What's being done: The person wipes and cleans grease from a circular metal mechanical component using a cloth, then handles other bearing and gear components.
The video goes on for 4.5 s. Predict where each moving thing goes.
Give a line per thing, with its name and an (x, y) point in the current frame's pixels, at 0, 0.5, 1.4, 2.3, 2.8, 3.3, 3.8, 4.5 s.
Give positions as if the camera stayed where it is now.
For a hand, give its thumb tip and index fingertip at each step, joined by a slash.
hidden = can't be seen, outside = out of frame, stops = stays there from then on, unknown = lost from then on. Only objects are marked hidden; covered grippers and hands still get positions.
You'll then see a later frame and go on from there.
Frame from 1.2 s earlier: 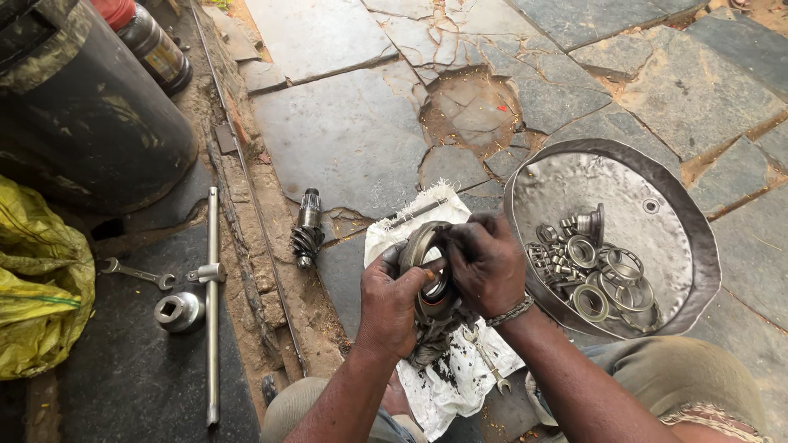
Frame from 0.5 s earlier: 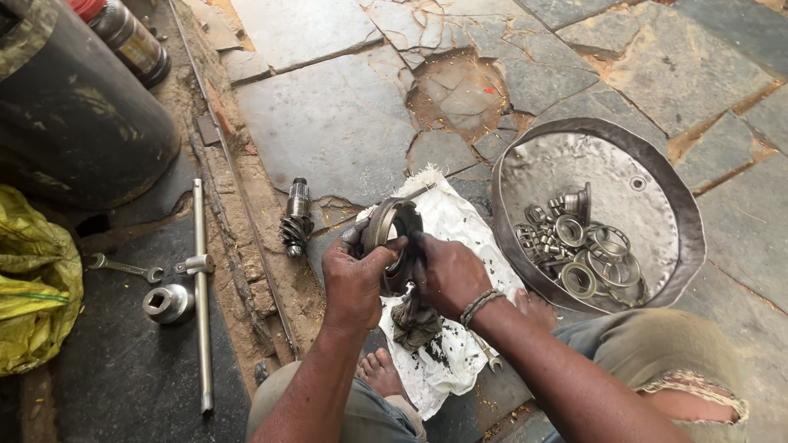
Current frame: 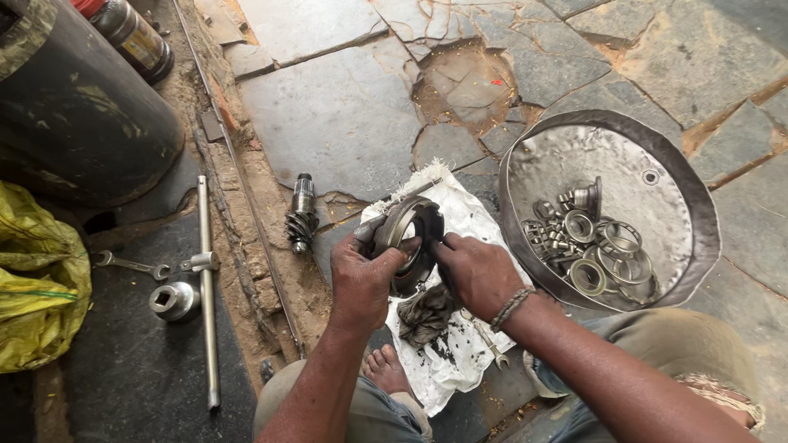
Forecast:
circular metal ring housing: (410, 242) (407, 244) (422, 242) (425, 259) (405, 253) (403, 256) (417, 260) (427, 266)
dark greasy rag: (425, 310) (408, 324) (452, 297) (453, 273) (425, 292) (430, 277) (448, 284) (479, 249)
left hand: (403, 252)/(405, 225) (390, 249)/(389, 226) (378, 237)/(398, 214) (401, 243)/(433, 224) (367, 230)/(416, 221) (360, 231)/(419, 216) (356, 236)/(419, 224) (371, 245)/(421, 228)
right hand: (446, 271)/(436, 250) (399, 285)/(387, 285) (513, 254)/(489, 253) (474, 248)/(457, 243) (430, 292)/(418, 264) (433, 235)/(426, 218) (454, 260)/(440, 240) (487, 224)/(488, 211)

